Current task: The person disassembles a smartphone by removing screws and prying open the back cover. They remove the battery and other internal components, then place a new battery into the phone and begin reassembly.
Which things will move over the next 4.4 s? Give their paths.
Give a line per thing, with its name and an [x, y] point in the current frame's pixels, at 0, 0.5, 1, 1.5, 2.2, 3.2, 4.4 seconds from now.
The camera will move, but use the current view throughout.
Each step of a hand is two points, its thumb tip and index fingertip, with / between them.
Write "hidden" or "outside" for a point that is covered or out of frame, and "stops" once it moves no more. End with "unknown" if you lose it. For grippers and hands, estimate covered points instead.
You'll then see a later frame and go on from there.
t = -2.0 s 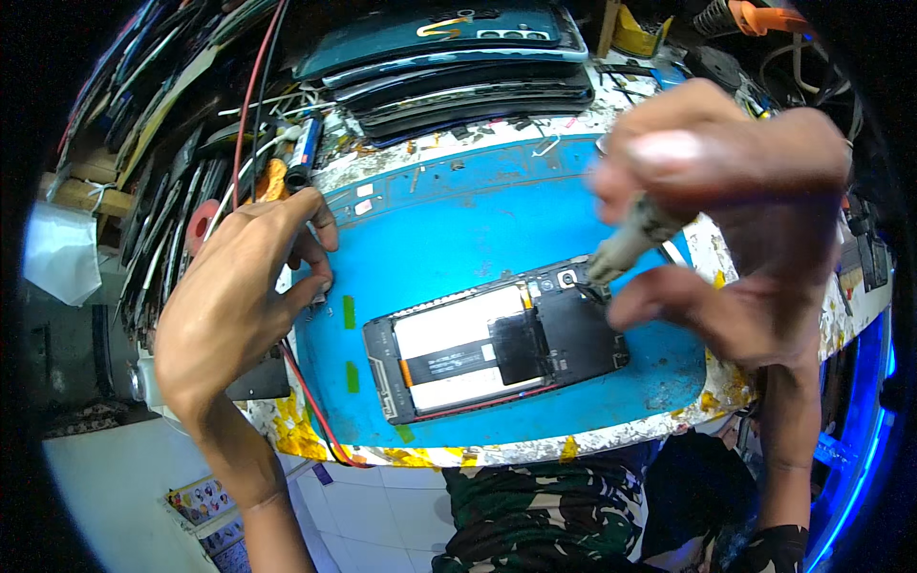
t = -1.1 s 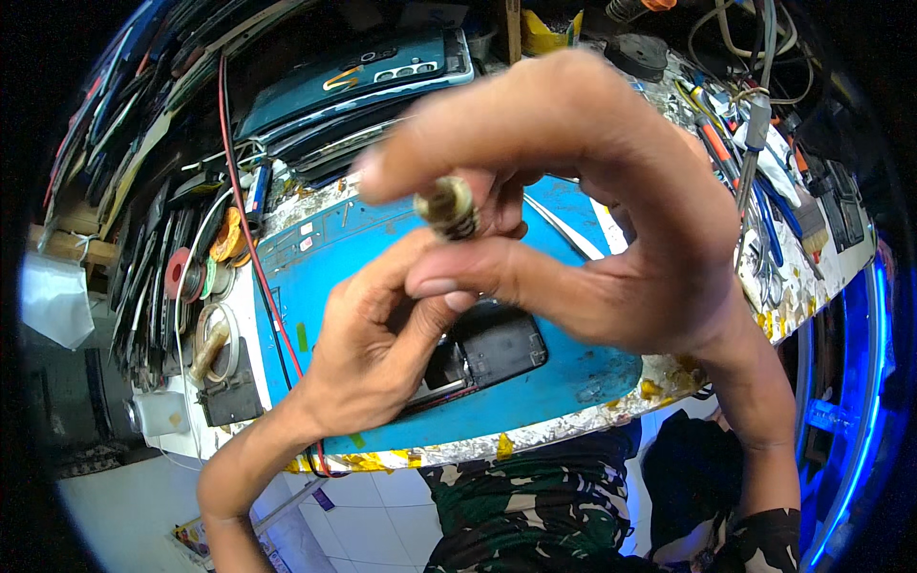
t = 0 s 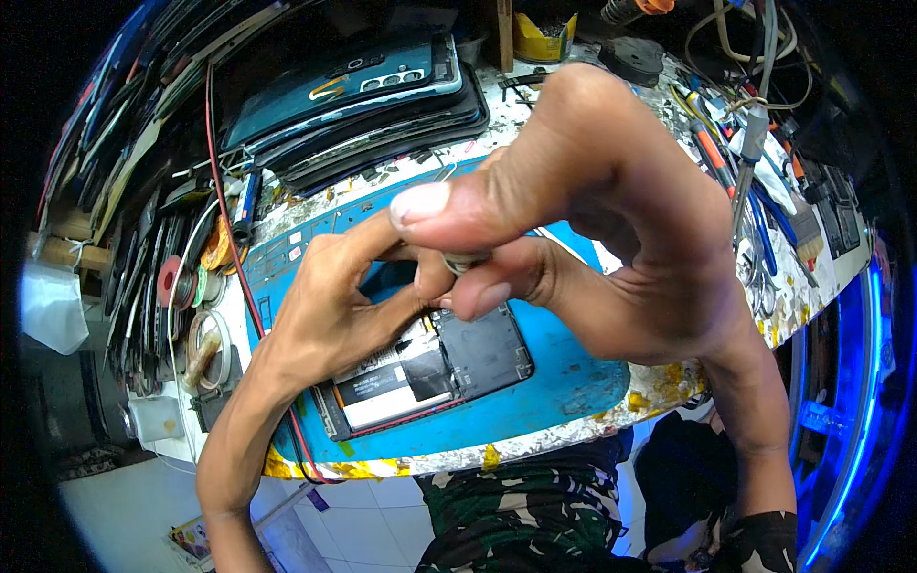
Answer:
cream-handled screwdriver: [463, 262] [465, 263] [466, 259] [460, 267] [447, 237] [438, 244] [421, 245]
left hand: [445, 288]/[449, 231] [453, 287]/[446, 222] [462, 314]/[460, 279] [452, 303]/[457, 274] [467, 307]/[453, 226] [500, 299]/[401, 136] [481, 359]/[432, 186]
right hand: [478, 251]/[425, 207] [471, 256]/[425, 218] [457, 247]/[439, 197] [476, 260]/[432, 201] [442, 233]/[386, 159] [439, 238]/[377, 129] [414, 238]/[353, 96]

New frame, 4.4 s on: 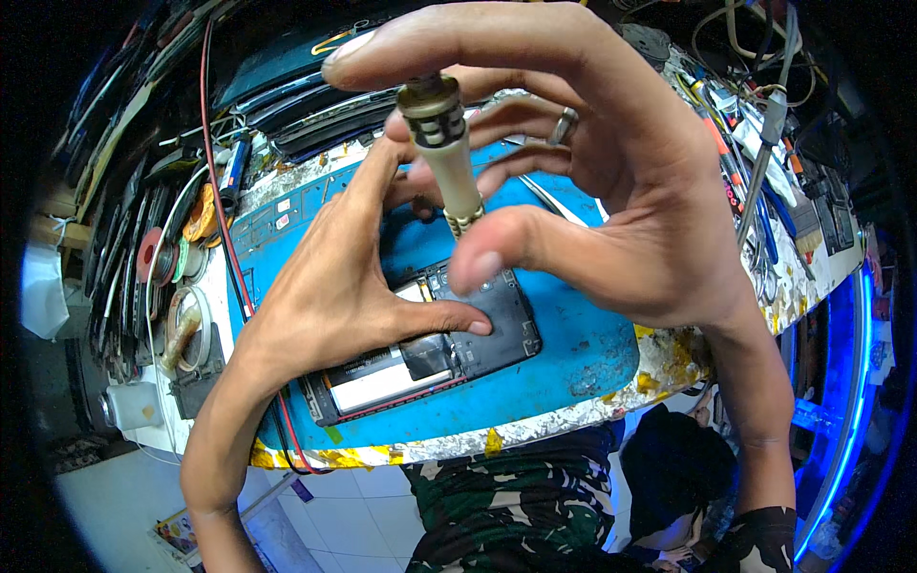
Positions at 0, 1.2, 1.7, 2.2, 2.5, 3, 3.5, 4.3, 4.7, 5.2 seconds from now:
opened smartphone: [423, 351] [412, 329] [412, 329] [412, 329] [409, 327] [436, 474] [447, 502] [450, 497] [485, 494] [413, 445]
cream-handled screwdriver: [450, 169] [571, 118] [604, 133] [630, 146] stops
metal tweezers: [553, 202] [553, 202] [553, 202] [553, 202] [553, 202] [553, 202] [594, 230] [756, 370] [620, 472] [673, 396]
black plastic motherboard cover: [491, 322] [491, 322] [491, 322] [491, 322] [483, 314] [439, 447] [439, 453] [440, 445] [484, 459] [514, 368]
left hand: [483, 336]/[435, 151] [408, 257]/[385, 175] [247, 309]/[217, 292] [260, 324]/[233, 288] [385, 388]/[343, 286] outside/[456, 422] [409, 502]/[455, 474] [402, 493]/[455, 437] [507, 518]/[502, 451] [193, 498]/[338, 381]
right hand: [427, 182]/[377, 20] [577, 146]/[552, 41] [544, 220]/[511, 129] [514, 362]/[447, 234] [509, 363]/[451, 255] [485, 493]/[386, 241] [580, 253]/[593, 213] [726, 391]/[676, 255] [527, 507]/[563, 429] [560, 403]/[619, 345]

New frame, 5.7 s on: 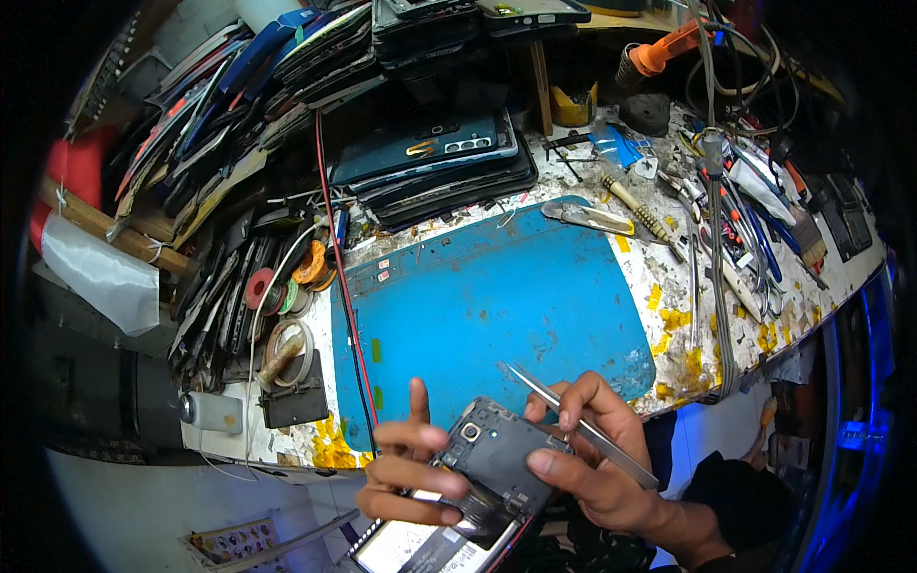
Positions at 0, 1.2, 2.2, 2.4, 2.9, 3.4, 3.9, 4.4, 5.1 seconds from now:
opened smartphone: [458, 509] [439, 515] [438, 518] [440, 516] [441, 515] [437, 518] [445, 519] [441, 513] [439, 510]
metal tweezers: [585, 427] [630, 459] [625, 457] [638, 477] [556, 523] [638, 483] [535, 511] [615, 541] [635, 455]
left hand: [463, 503]/[441, 518] [442, 533]/[439, 510] [434, 535]/[447, 512] [432, 534]/[451, 512] [439, 526]/[451, 504] [435, 528]/[456, 510] [455, 527]/[457, 509] [422, 530]/[445, 514] [413, 525]/[430, 516]
right hand: [534, 462]/[558, 419] [546, 487]/[563, 460] [535, 500]/[532, 473] [532, 507]/[535, 486] [522, 526]/[524, 515] [526, 509]/[528, 486] [522, 531]/[527, 522] [535, 533]/[542, 531] [548, 472]/[567, 442]

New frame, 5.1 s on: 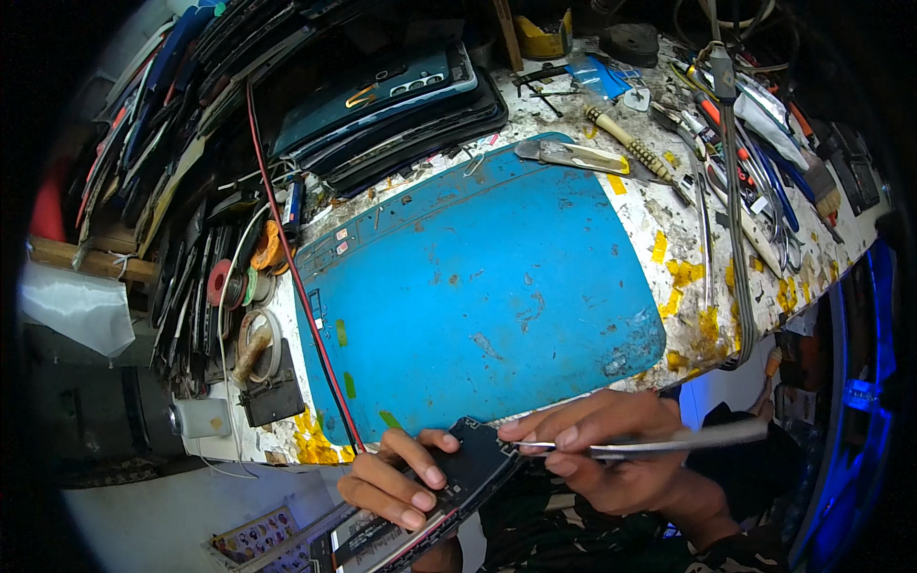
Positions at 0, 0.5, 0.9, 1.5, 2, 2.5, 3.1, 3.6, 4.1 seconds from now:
opened smartphone: [426, 509] [391, 511] [428, 458] [473, 435] [435, 448] [423, 436] [414, 435] [419, 436] [400, 415]
metal tweezers: [645, 446] [624, 464] [613, 499] [628, 495] [715, 479] [663, 527] [636, 530] [545, 552] [669, 447]
black plastic motherboard cover: [477, 458] [462, 502] [497, 525] [513, 496] [461, 509] [461, 493] [454, 497] [455, 494] [473, 470]
left hand: [395, 533]/[415, 518] [333, 509]/[364, 528] [355, 501]/[445, 367] [374, 421]/[524, 358] [316, 404]/[459, 377] [308, 403]/[442, 357] [299, 414]/[421, 352] [321, 424]/[432, 337] [356, 441]/[385, 316]
right hand: [542, 467]/[562, 434] [577, 536]/[560, 471] [536, 536]/[545, 512] [542, 543]/[564, 511] [664, 494]/[665, 424] [561, 548]/[590, 523] [523, 539]/[562, 528] [506, 558]/[510, 568] [600, 482]/[626, 439]

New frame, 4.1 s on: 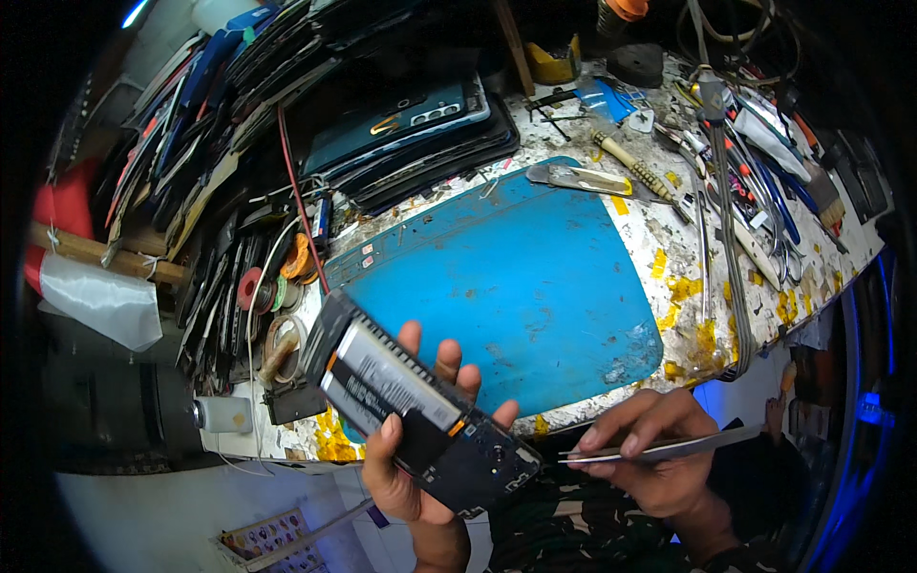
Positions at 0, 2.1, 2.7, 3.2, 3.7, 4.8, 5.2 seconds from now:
opened smartphone: [415, 413] [403, 498] [404, 506] [397, 509] [404, 501] [413, 432] [411, 425]
metal tweezers: [662, 450] [618, 440] [645, 475] [647, 511] [631, 447] [567, 472] [591, 457]
black plastic motherboard cover: [480, 466] [492, 521] [493, 523] [491, 517] [496, 514] [492, 441] [504, 435]
left hand: [374, 434]/[406, 324] [407, 515]/[355, 467] [399, 523]/[344, 473] [400, 528]/[340, 483] [402, 516]/[347, 464] [401, 429]/[370, 378] [368, 439]/[373, 373]
right hand: [596, 482]/[620, 441] [553, 510]/[552, 492] [554, 520]/[558, 502] [550, 530]/[550, 508] [559, 502]/[562, 484] [516, 493]/[534, 447] [530, 482]/[568, 420]

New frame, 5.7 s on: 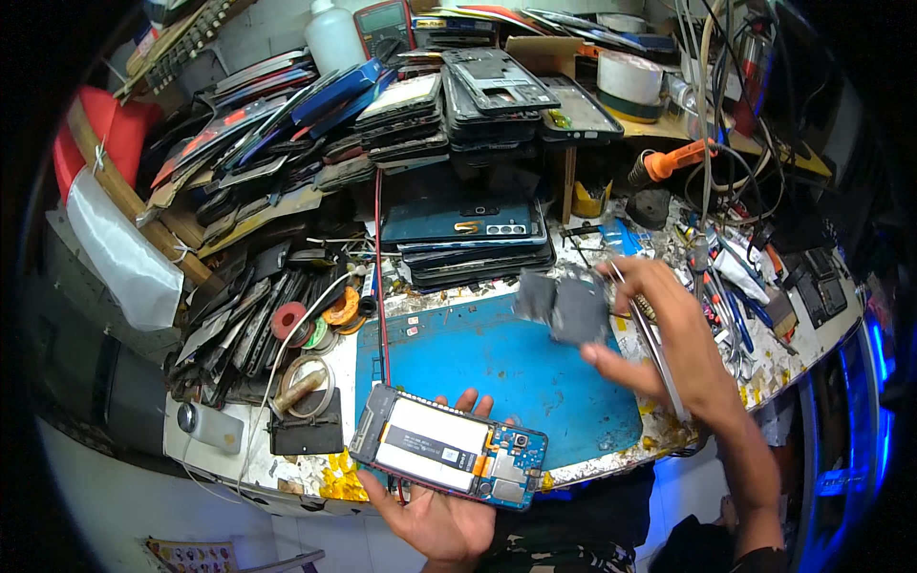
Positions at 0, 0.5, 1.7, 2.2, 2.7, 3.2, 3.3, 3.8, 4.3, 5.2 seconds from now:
opened smartphone: [449, 448] [450, 445] [462, 434] [541, 462] [524, 467] [527, 472] [533, 472] [528, 483] [529, 493] [488, 446]
metal tweezers: [651, 338] [576, 230] [638, 347] stops
black plastic motherboard cover: [573, 309] [506, 206] [508, 220] stops
left hand: [353, 472]/[427, 397] [361, 459]/[442, 393] [406, 474]/[410, 377] [443, 497]/[573, 454] [558, 526]/[555, 495] [563, 524]/[552, 493] [562, 526]/[554, 494] [561, 528]/[544, 491] [558, 534]/[545, 498] [470, 462]/[513, 420]
right hand: [597, 355]/[632, 313] [527, 220]/[555, 207] [543, 477]/[569, 382] [573, 391]/[572, 329] [539, 486]/[542, 461] [552, 491]/[549, 474] [554, 491]/[557, 473] [563, 481]/[571, 459] [572, 483]/[576, 462] [609, 468]/[631, 438]

